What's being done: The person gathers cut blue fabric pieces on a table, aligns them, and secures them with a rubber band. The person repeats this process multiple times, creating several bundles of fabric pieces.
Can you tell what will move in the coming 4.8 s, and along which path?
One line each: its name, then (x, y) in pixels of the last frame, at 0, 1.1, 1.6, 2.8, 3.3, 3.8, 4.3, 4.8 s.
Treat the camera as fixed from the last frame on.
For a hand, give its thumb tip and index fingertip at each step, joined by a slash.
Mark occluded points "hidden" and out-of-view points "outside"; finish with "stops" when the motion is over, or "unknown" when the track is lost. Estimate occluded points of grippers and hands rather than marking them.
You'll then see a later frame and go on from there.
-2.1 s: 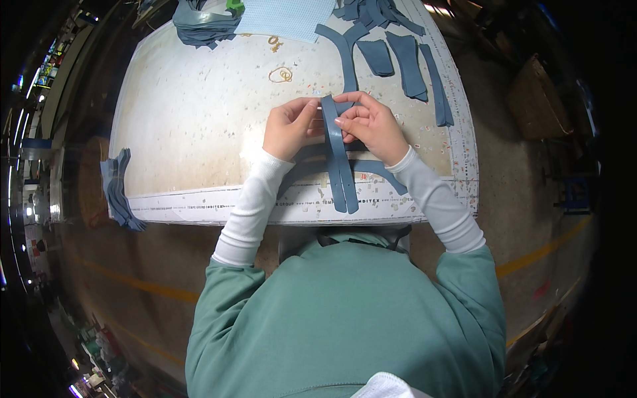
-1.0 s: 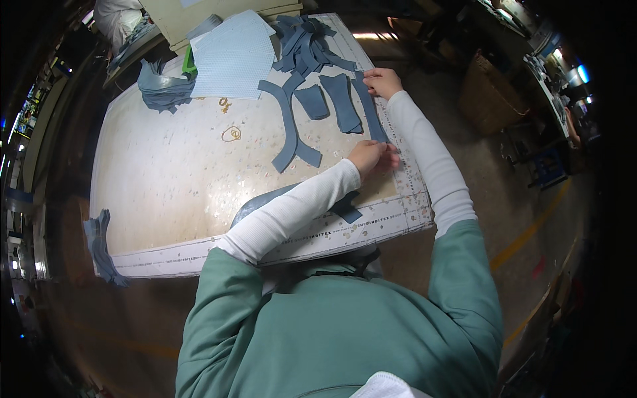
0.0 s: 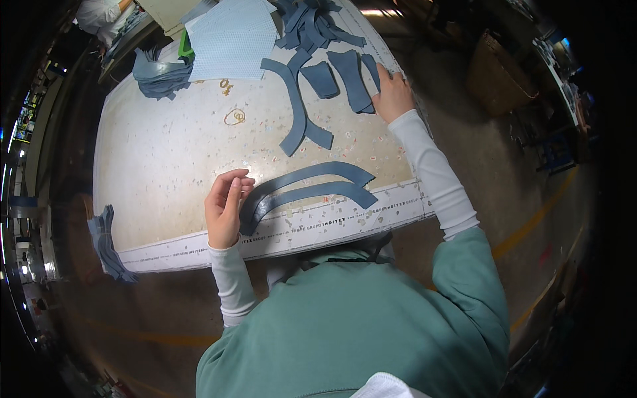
curved blue fabric piece: (309, 171) (300, 170) (459, 146) (317, 115) (300, 100) stops
curved blue fabric piece: (314, 190) (305, 193) (271, 199) (299, 105) (295, 96) (293, 98) stops
left hand: (238, 180)/(245, 172) (258, 228)/(241, 208) (239, 201)/(241, 184) (318, 125)/(313, 116) (294, 111)/(290, 103) (288, 122)/(292, 118) (288, 116)/(284, 97) (229, 97)/(230, 84)
right hand: (379, 94)/(381, 64) (351, 168)/(360, 161) (468, 150)/(466, 130) (313, 84)/(313, 77) (294, 66)/(296, 57) (310, 112)/(318, 113) (310, 101)/(308, 97) (368, 60)/(363, 58)

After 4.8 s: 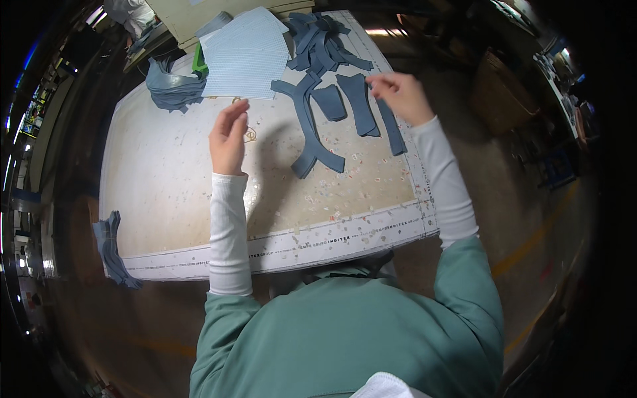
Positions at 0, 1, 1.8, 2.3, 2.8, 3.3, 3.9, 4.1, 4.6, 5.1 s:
bundle of blue fabric pieces: hidden hidden (320, 32) (313, 29) (317, 8) (246, 135) (227, 141) (201, 151) (179, 193) (274, 195)
yellow rubber band: hidden hidden hidden hidden hidden hidden (229, 156) (227, 186) (247, 137) (247, 137)
right hand: (375, 84)/(370, 82) (372, 128)/(368, 125) (372, 84)/(369, 79) (313, 35)/(319, 25) (340, 10)/outside (260, 118)/(225, 107) (237, 164)/(238, 153) (241, 197)/(242, 190) (264, 135)/(264, 128) (280, 179)/(277, 161)

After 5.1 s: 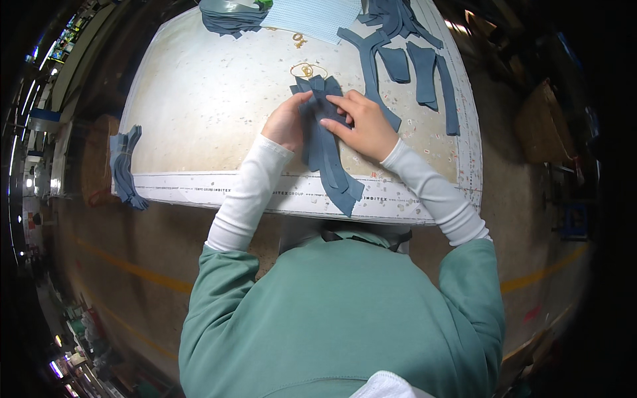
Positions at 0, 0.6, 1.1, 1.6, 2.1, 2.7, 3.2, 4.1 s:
bundle of blue fabric pieces: (320, 134) (317, 133) (338, 121) (331, 119) (332, 119) (330, 112) stops
short blue fabric pieces: hidden (345, 96) (395, 58) stops
pair of narrow blue fabric strips: hidden hidden hidden (333, 118) (335, 113) (337, 117) (394, 60) (445, 97)
left hand: (310, 91)/(322, 95) (304, 92)/(324, 93) (334, 93)/(349, 87) (324, 105)/(335, 85) (327, 104)/(334, 81) (329, 95)/(329, 85) (321, 87)/(333, 87) (316, 86)/(331, 88)
right hand: (330, 121)/(330, 102) (348, 90)/(350, 84) (401, 54)/(403, 48) (344, 99)/(349, 90) (336, 115)/(343, 108) (339, 103)/(345, 93) (395, 61)/(399, 58) (446, 81)/(454, 63)

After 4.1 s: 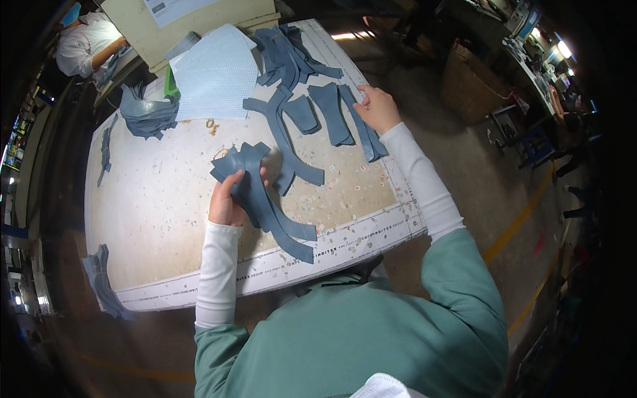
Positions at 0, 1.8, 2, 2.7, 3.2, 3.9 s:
bundle of blue fabric pieces: (253, 194) (197, 220) stops
curved blue fabric piece: hidden (263, 201) (264, 205) (265, 206) (273, 209) (260, 162)
curved blue fabric piece: hidden (330, 210) (360, 193) (332, 197) (255, 184) (271, 123)
left hand: (238, 171)/(252, 165) (202, 174)/(194, 168) (245, 174)/(231, 174) (246, 171)/(245, 159) (238, 169)/(236, 152) (263, 137)/(274, 132)
right hand: (357, 107)/(357, 85) (374, 175)/(364, 160) (316, 232)/(297, 223) (326, 195)/(322, 191) (262, 178)/(247, 151) (255, 100)/(258, 92)

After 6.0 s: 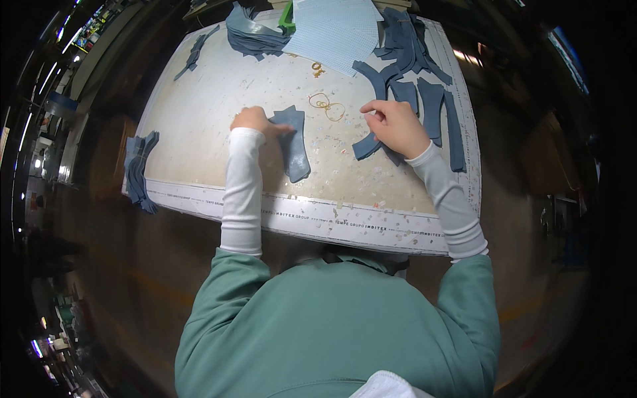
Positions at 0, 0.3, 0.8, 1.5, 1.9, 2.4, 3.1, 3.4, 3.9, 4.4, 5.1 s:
bundle of blue fabric pieces: (293, 142) (306, 117) (376, 116) (447, 102) (439, 110) (436, 109) (431, 107) stops
bundle of blue fabric pieces: hidden hidden hidden hidden (407, 41) (407, 41) (404, 34) (409, 27) (378, 155) (324, 122) (309, 133)
yellow rubber band: hidden hidden hidden hidden hidden hidden hidden hidden (373, 128) (349, 166) (337, 109)
left hand: (288, 123)/(266, 120) (303, 111)/(304, 107) (341, 91)/(365, 96) (431, 126)/(431, 117) (418, 134)/(415, 131) (417, 130)/(417, 120) (352, 97)/(361, 96) (342, 79)/(355, 79) (369, 95)/(387, 105) (292, 65)/(301, 70) (301, 81)/(298, 90)
right hand: (369, 119)/(367, 114) (352, 118)/(349, 118) (418, 90)/(417, 89) (435, 74)/(437, 70) (436, 86)/(441, 83) (434, 102)/(443, 100) (403, 32)/(413, 31) (414, 18)/(409, 18) (381, 140)/(384, 121) (360, 182)/(368, 175) (352, 102)/(354, 96)

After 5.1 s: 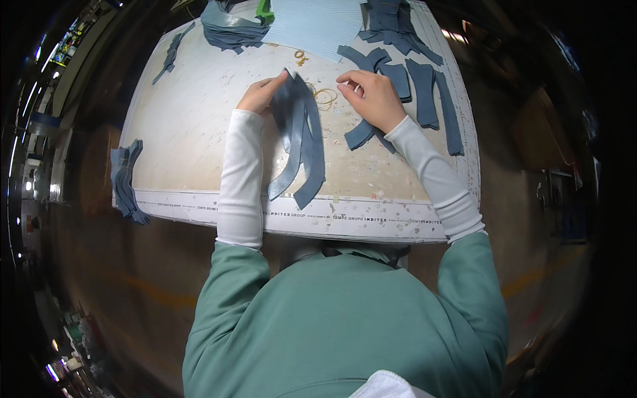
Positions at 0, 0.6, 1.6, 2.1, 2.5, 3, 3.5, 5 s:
bundle of blue fabric pieces: (297, 124) (297, 126) (308, 104) (356, 118) (356, 119) (359, 124) (360, 123) (423, 90)
short blue fabric piece: hidden hidden (310, 117) (387, 94) (398, 80) (398, 80) hidden hidden
short blue fabric piece: hidden hidden hidden (361, 113) (361, 115) (359, 117) (394, 80) (394, 82)
left hand: (284, 71)/(282, 81) (281, 95)/(261, 103) (299, 79)/(314, 80) (351, 104)/(361, 104) (349, 110)/(353, 106) (351, 114)/(352, 106) (355, 123)/(363, 105) (324, 91)/(336, 87)
right hand: (340, 90)/(342, 83) (315, 118)/(318, 117) (344, 79)/(343, 83) (392, 94)/(396, 92) (369, 117)/(374, 105) (371, 113)/(374, 101) (400, 75)/(403, 69) (425, 81)/(429, 75)

